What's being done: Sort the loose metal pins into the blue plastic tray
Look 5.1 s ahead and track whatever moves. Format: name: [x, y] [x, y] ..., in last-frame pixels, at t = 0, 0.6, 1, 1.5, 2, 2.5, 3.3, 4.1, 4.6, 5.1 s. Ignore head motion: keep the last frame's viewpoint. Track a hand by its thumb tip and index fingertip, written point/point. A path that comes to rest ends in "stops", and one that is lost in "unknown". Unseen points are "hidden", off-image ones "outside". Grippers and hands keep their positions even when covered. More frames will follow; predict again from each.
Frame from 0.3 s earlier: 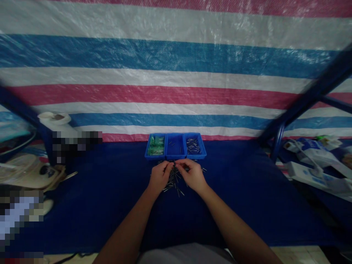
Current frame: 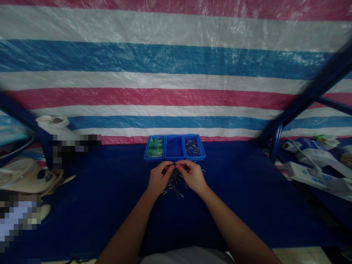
left hand: [173, 166]/[173, 165] [171, 165]/[172, 168] [172, 166]/[172, 170] [172, 166]/[172, 171] [172, 168]/[172, 172] [173, 167]/[174, 166] [172, 167]/[173, 171] [170, 165]/[170, 172] stops
right hand: [178, 165]/[175, 164] [176, 167]/[173, 166] [176, 167]/[172, 167] [176, 167]/[173, 166] [176, 168]/[172, 167] [177, 166]/[176, 166] [177, 165]/[176, 171] [175, 167]/[174, 167] [177, 163]/[177, 175] [176, 165]/[175, 167]

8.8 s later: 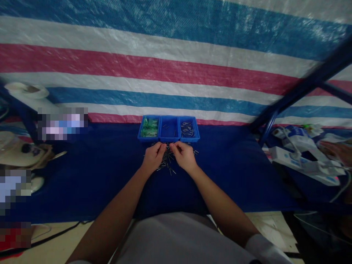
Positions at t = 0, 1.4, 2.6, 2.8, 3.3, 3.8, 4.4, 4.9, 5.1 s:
small metal pin: [168, 144] [171, 144] [184, 136] hidden hidden hidden hidden hidden hidden
small metal pin: hidden hidden hidden hidden hidden hidden [179, 151] [176, 149] [172, 147]
left hand: [165, 145]/[165, 151] [166, 146]/[166, 146] [164, 145]/[165, 149] [164, 145]/[164, 149] [165, 145]/[165, 150] [165, 145]/[165, 150] [165, 146]/[165, 150] [168, 147]/[167, 149] [169, 148]/[168, 145]
right hand: [171, 144]/[171, 151] [174, 140]/[173, 151] [188, 132]/[182, 138] [185, 139]/[187, 146] [195, 156]/[196, 152] [192, 152]/[192, 152] [181, 152]/[180, 152] [178, 148]/[178, 149] [174, 148]/[174, 149]

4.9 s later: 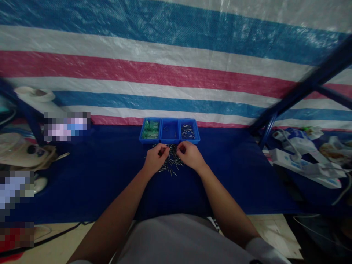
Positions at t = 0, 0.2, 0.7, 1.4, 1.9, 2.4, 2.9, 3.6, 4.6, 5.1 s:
small metal pin: [177, 150] [172, 149] [170, 147] stops
right hand: [179, 150]/[178, 150] [175, 150]/[174, 150] [174, 148]/[171, 148] [175, 145]/[171, 144] stops

